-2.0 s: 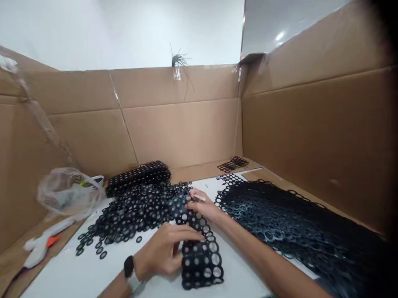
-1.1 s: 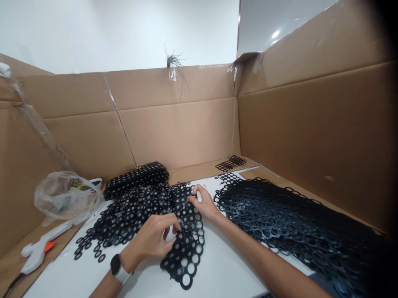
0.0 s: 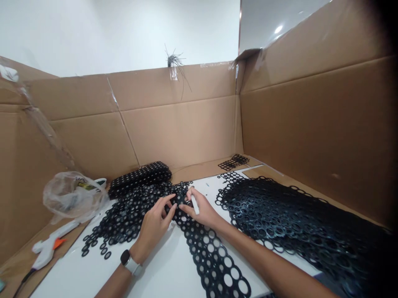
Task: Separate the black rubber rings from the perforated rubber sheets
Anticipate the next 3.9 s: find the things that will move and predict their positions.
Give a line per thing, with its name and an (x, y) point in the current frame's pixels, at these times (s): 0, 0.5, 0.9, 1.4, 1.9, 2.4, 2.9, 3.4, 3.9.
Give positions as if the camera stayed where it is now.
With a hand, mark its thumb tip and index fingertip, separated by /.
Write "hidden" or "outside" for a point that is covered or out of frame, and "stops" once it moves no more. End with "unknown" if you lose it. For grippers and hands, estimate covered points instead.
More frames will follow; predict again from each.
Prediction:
black perforated rubber sheet: (205, 247) (205, 249) (205, 252) (204, 248) (204, 251) (203, 255) (200, 248) stops
white pen-shaped tool: (194, 203) (191, 207) (190, 209) (196, 202) (194, 210) (190, 213) (196, 204) (195, 208) (197, 208)
left hand: (175, 206)/(175, 196) (176, 206)/(180, 203) (171, 201)/(174, 206) (156, 198)/(158, 192) (176, 211)/(179, 209) (159, 198)/(163, 201) (172, 207)/(175, 200) (178, 215)/(179, 212) (181, 218)/(182, 213)
right hand: (182, 205)/(190, 200) (184, 209)/(186, 207) (181, 210)/(185, 209) (184, 210)/(192, 201) (179, 212)/(190, 207) (180, 214)/(187, 210) (181, 215)/(192, 204) (188, 224)/(192, 207) (187, 224)/(194, 209)

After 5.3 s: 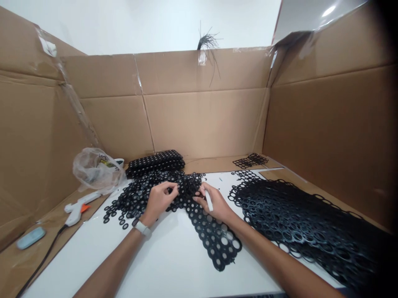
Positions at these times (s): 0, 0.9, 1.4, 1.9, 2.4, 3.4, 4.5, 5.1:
black perforated rubber sheet: (206, 225) (205, 225) (204, 221) (204, 221) (201, 219) (204, 215) (195, 217) (197, 205)
white pen-shaped tool: (208, 199) (211, 199) (211, 195) (212, 195) (210, 196) (209, 197) (205, 201) (217, 190)
left hand: (176, 187)/(178, 188) (187, 196)/(188, 201) (181, 189)/(183, 188) (188, 201)/(192, 199) (184, 196)/(184, 206) (165, 177)/(164, 175) unknown
right hand: (197, 197)/(205, 195) (194, 203)/(205, 197) (197, 205)/(207, 195) (195, 204)/(207, 196) (193, 202)/(205, 196) (196, 208)/(205, 197) (192, 204)/(202, 203) (199, 193)/(210, 189)

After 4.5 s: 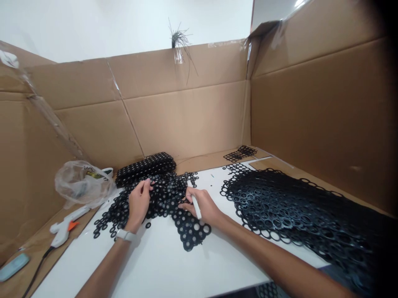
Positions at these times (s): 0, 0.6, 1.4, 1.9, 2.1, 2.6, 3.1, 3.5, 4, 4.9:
black perforated rubber sheet: (187, 219) (187, 206) (183, 198) (181, 196) (181, 199) (181, 197) (183, 198) (181, 197) (177, 197) (184, 198)
white pen-shaped tool: (195, 201) (206, 188) (200, 194) (197, 199) (196, 203) (197, 197) (201, 196) (198, 200) (196, 201) (201, 194)
right hand: (182, 205)/(192, 203) (187, 194)/(199, 187) (187, 198)/(196, 193) (187, 199)/(194, 199) (188, 206)/(192, 204) (188, 203)/(194, 195) (186, 197)/(196, 193) (184, 197)/(195, 198) (182, 200)/(192, 199) (184, 192)/(197, 191)

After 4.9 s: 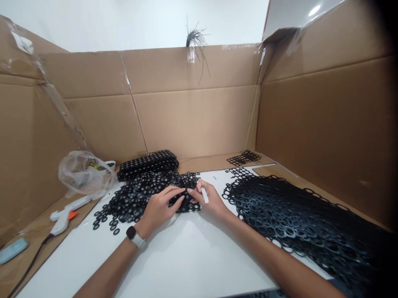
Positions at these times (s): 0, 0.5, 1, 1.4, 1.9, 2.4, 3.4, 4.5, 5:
black perforated rubber sheet: (187, 197) (185, 196) (184, 192) (184, 192) (185, 194) (183, 195) (183, 193) (205, 238) (200, 237)
white pen-shaped tool: (205, 195) (202, 197) (201, 201) (202, 200) (202, 200) (202, 202) (203, 199) hidden (204, 186)
left hand: (181, 198)/(186, 190) (181, 195)/(183, 190) (181, 195)/(183, 190) (180, 195)/(181, 191) (182, 198)/(184, 195) (180, 191)/(181, 196) (151, 180)/(153, 176) (183, 204)/(186, 191) (178, 193)/(180, 185)
right hand: (189, 191)/(200, 191) (187, 197)/(198, 195) stops

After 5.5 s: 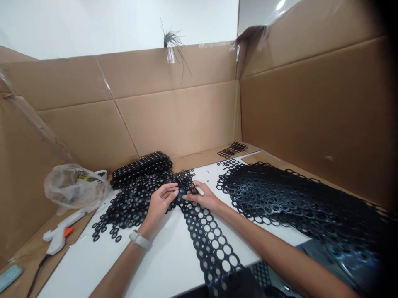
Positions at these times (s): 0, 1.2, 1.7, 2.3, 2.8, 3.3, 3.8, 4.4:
left hand: (178, 191)/(177, 186) (157, 184)/(158, 178) (180, 197)/(181, 198) (152, 181)/(156, 183) (180, 197)/(182, 193) (170, 185)/(171, 185) (159, 184)/(158, 177) (180, 194)/(183, 190)
right hand: (183, 197)/(190, 191) (187, 204)/(193, 194) (184, 200)/(193, 194) (184, 202)/(193, 194) (185, 198)/(193, 192) (185, 198)/(193, 191) (187, 202)/(194, 192) (186, 196)/(196, 189)

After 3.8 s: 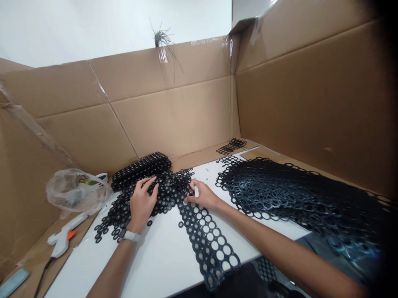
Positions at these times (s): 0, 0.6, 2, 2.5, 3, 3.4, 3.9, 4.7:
black perforated rubber sheet: (203, 232) (200, 230) (203, 230) (203, 225) (201, 224) (198, 217) (200, 215) (196, 212)
left hand: (157, 184)/(157, 178) (178, 193)/(182, 189) (152, 184)/(153, 183) (182, 198)/(185, 193) (181, 200)/(184, 195) (177, 197)/(179, 198) (157, 186)/(159, 185) (155, 181)/(158, 184)

